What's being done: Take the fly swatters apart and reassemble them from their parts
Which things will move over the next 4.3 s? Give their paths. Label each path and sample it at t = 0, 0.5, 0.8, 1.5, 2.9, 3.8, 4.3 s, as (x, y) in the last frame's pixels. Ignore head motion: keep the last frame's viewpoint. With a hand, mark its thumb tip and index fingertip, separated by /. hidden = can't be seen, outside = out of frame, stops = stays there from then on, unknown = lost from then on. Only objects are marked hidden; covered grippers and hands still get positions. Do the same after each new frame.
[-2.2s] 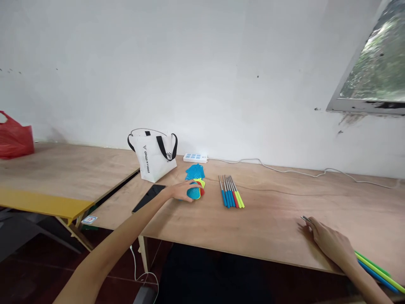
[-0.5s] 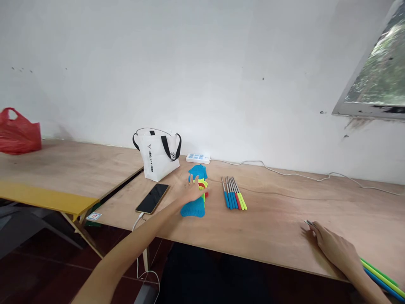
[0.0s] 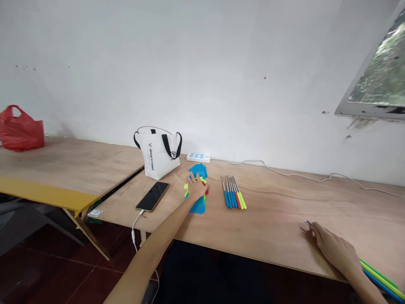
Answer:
stack of colorful fly swatter heads: (197, 197) (196, 193) (196, 191) (195, 190) (191, 187) stops
small bunch of fly swatter handles: (364, 267) (365, 268) (365, 268) (366, 269) (361, 265) (242, 209) (236, 209)
left hand: (206, 184)/(196, 174) (204, 180)/(197, 171) (203, 180)/(195, 170) (202, 176)/(195, 168) (204, 187)/(199, 176) (240, 227)/(243, 212) (238, 224)/(240, 215)
right hand: (311, 231)/(310, 233) (311, 231)/(310, 232) (311, 231)/(311, 232) (313, 232)/(310, 230) (308, 227)/(306, 228) (244, 197)/(240, 196) (233, 212)/(228, 205)

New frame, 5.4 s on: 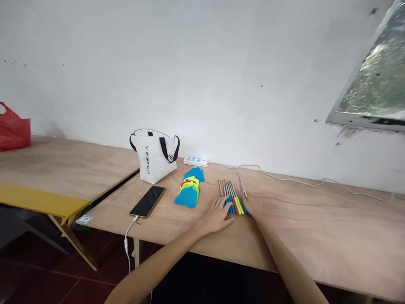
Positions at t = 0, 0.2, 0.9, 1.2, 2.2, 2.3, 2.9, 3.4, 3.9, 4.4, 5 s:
small bunch of fly swatter handles: (244, 193) (240, 193) (239, 200) (240, 200) hidden hidden hidden hidden hidden hidden hidden
left hand: (235, 222)/(235, 207) (239, 216)/(234, 197) (242, 217)/(239, 200) (246, 215)/(240, 200) (246, 216)/(235, 200) (245, 215)/(234, 200) (231, 205)/(232, 199) (232, 207)/(231, 200) (240, 212)/(242, 205) (242, 214)/(240, 205) (241, 213)/(238, 202)
right hand: (241, 193)/(241, 197) (238, 194)/(239, 195) (241, 195)/(239, 191) (242, 193)/(239, 191) (240, 195)/(237, 196) (239, 196)/(236, 197) (231, 199)/(232, 200) (230, 201)/(234, 202) (243, 193)/(244, 197) (241, 196)/(242, 199) (239, 199)/(240, 199)

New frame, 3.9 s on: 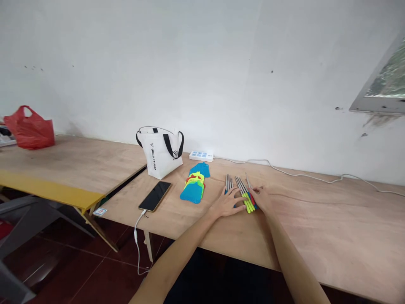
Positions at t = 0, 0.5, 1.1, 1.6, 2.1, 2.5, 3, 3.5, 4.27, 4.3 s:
left hand: (245, 207)/(248, 201) (247, 210)/(246, 200) (246, 208)/(243, 197) (248, 218)/(246, 197) (245, 213)/(242, 195) (236, 213)/(236, 192) (236, 209)/(232, 192) (234, 211)/(232, 196) (234, 207)/(231, 193) (234, 207)/(231, 193)
right hand: (250, 188)/(250, 192) (247, 191)/(248, 194) (245, 194)/(246, 194) (256, 194)/(256, 192) (250, 195)/(246, 191) (249, 194)/(245, 192) (246, 195)/(243, 192) (241, 203)/(240, 190) (240, 208)/(239, 193) (239, 208)/(239, 193)

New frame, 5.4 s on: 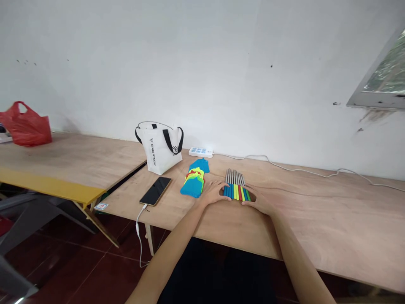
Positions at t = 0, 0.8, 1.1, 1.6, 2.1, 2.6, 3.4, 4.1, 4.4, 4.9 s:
row of fly swatter handles: (235, 186) (228, 183) (226, 182) (224, 181) (223, 181) (221, 179) (216, 179) stops
bunch of blue, green, red and yellow grips: hidden hidden hidden hidden hidden hidden (242, 185) (228, 198) (230, 201) (232, 212)
bunch of metal rods: hidden hidden hidden hidden hidden hidden (240, 168) (226, 174) (228, 177) (229, 182)
left hand: (232, 200)/(229, 188) (230, 197)/(224, 183) (230, 194)/(227, 183) (227, 190)/(226, 183) (225, 189)/(225, 183) (223, 189)/(224, 183) (224, 187)/(225, 183) (237, 173)/(241, 173) (238, 176)/(242, 175) (238, 179)/(242, 179)
right hand: (241, 202)/(241, 186) (232, 196)/(233, 184) (232, 196)/(231, 183) (227, 192)/(225, 183) (229, 190)/(229, 181) (224, 186)/(232, 181) (238, 180)/(238, 180) (225, 194)/(221, 196) (226, 198)/(223, 203) (229, 203)/(225, 208)

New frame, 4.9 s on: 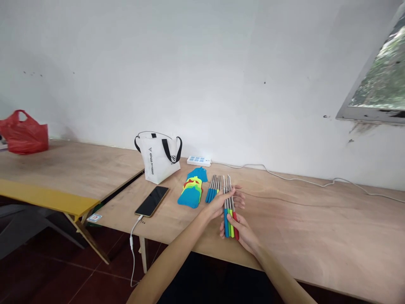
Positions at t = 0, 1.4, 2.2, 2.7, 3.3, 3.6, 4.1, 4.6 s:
bunch of blue, green, red and yellow grips: (231, 224) (218, 279) (253, 199) (256, 201) (266, 204) stops
bunch of metal rods: (228, 193) (208, 181) (217, 193) (224, 198) (225, 191) stops
left hand: (237, 189)/(240, 189) (208, 165)/(212, 170) (225, 179)/(223, 187) (236, 187)/(235, 191) (232, 180)/(228, 181) (218, 192)/(219, 189) stops
right hand: (228, 215)/(224, 219) (216, 267)/(212, 282) (251, 195)/(250, 197) (258, 194)/(258, 189) (224, 199)/(221, 198) (223, 194)/(223, 202) (223, 195)/(229, 194) (224, 196)/(226, 194)

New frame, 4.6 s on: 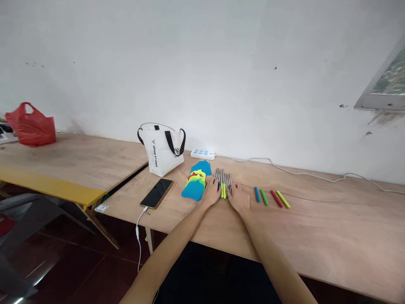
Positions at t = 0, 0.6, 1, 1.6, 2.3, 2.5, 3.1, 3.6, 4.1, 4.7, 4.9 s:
bunch of metal rods: (229, 185) (228, 180) (231, 182) (242, 187) stops
bunch of blue and yellow grips: hidden hidden hidden hidden (227, 205) (228, 212) (230, 273) (266, 222) (282, 199) stops
bunch of metal rods: hidden hidden hidden hidden (226, 178) (223, 179) (201, 168) (220, 196) (221, 196) (225, 183) (228, 191)
left hand: (219, 187)/(222, 184) (212, 186)/(217, 179) (214, 186)/(219, 181) (215, 184)/(219, 181) (234, 174)/(235, 181) (230, 167)/(229, 179) (203, 149)/(203, 157) (227, 174)/(225, 183) (227, 175)/(226, 185) (232, 170)/(231, 167) (231, 178)/(227, 166)
right hand: (228, 189)/(230, 187) (218, 186)/(223, 183) (219, 187)/(224, 180) (219, 187)/(222, 180) (224, 198)/(222, 202) (226, 199)/(224, 209) (221, 262)/(214, 273) unknown

